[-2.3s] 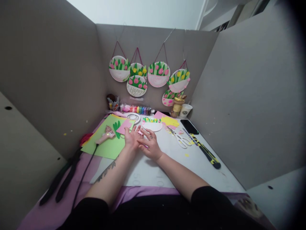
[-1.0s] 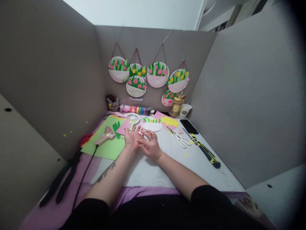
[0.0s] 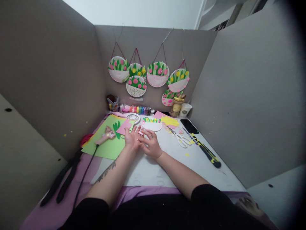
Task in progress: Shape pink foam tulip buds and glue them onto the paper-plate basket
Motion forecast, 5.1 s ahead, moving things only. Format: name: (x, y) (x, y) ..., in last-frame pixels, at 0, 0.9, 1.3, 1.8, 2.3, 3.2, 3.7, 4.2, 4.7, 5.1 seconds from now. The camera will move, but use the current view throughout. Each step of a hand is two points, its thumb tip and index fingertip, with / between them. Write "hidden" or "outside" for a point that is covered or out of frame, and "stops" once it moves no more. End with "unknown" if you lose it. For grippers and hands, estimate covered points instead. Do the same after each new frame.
small pale pink foam piece: (142, 134) (142, 135) (142, 134) (146, 139) (147, 139) (147, 139) (147, 139) (147, 139) (147, 139) (147, 136)
left hand: (125, 127)/(136, 125) (131, 128)/(140, 126) (132, 127)/(141, 126) (142, 136)/(145, 135) (145, 139)/(146, 139) (144, 139)/(146, 140) (143, 139)/(147, 139) (142, 140)/(147, 140) (141, 136)/(145, 131) (146, 133)/(146, 126)
right hand: (140, 144)/(137, 140) (141, 140)/(139, 141) (141, 141)/(140, 141) (150, 138)/(149, 138) (149, 139)/(148, 140) (150, 139)/(148, 139) (150, 139)/(147, 140) (149, 141)/(146, 141) (151, 139)/(146, 137) (147, 137)/(146, 135)

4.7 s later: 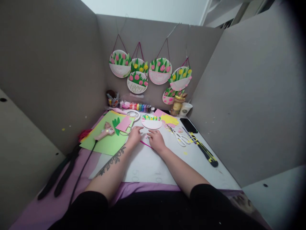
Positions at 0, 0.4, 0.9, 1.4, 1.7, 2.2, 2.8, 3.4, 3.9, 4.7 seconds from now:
small pale pink foam piece: (146, 136) (147, 133) (148, 130) (148, 131) (149, 131) (147, 130) (148, 131) (148, 131) (145, 132) (140, 130)
left hand: (141, 133)/(145, 128) (145, 131)/(146, 123) (149, 131)/(148, 129) (149, 132)/(149, 131) (149, 133)/(149, 132) (147, 130)/(146, 129) (149, 132)/(148, 130) (150, 132)/(148, 132) (147, 130)/(144, 128) (128, 124)/(139, 125)
right hand: (151, 137)/(145, 134) (146, 135)/(146, 133) (150, 132)/(149, 133) (150, 133)/(149, 134) (150, 133)/(149, 134) (150, 132)/(149, 133) (149, 132)/(149, 134) (150, 132)/(148, 133) (153, 131)/(151, 132) (142, 138)/(136, 134)

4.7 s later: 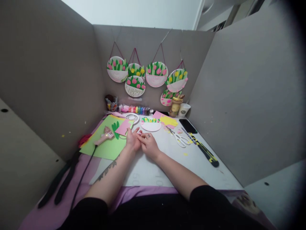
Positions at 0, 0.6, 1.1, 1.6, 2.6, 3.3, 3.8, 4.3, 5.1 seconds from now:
small pale pink foam piece: (139, 133) (141, 134) (146, 134) (146, 133) (141, 134) (138, 133) (139, 131) (138, 131) (140, 132)
left hand: (128, 128)/(138, 128) (128, 127)/(139, 126) (147, 134)/(145, 135) (146, 134)/(144, 137) (138, 129)/(145, 130) (125, 128)/(136, 128) stops
right hand: (141, 141)/(135, 137) (141, 139)/(139, 139) (148, 135)/(148, 134) (148, 135)/(146, 133) (143, 138)/(140, 137) (143, 144)/(134, 139) (144, 143)/(135, 136) (143, 143)/(135, 139) (140, 140)/(138, 140)

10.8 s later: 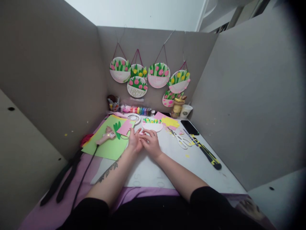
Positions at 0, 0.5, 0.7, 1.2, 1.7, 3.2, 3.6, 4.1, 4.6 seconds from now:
right hand: (142, 139)/(139, 138) (139, 144)/(136, 137) (138, 144)/(136, 137) (138, 146)/(136, 140) (138, 144)/(136, 137) (139, 143)/(136, 138) (138, 144)/(136, 137) (139, 143)/(136, 137) (140, 140)/(138, 140)

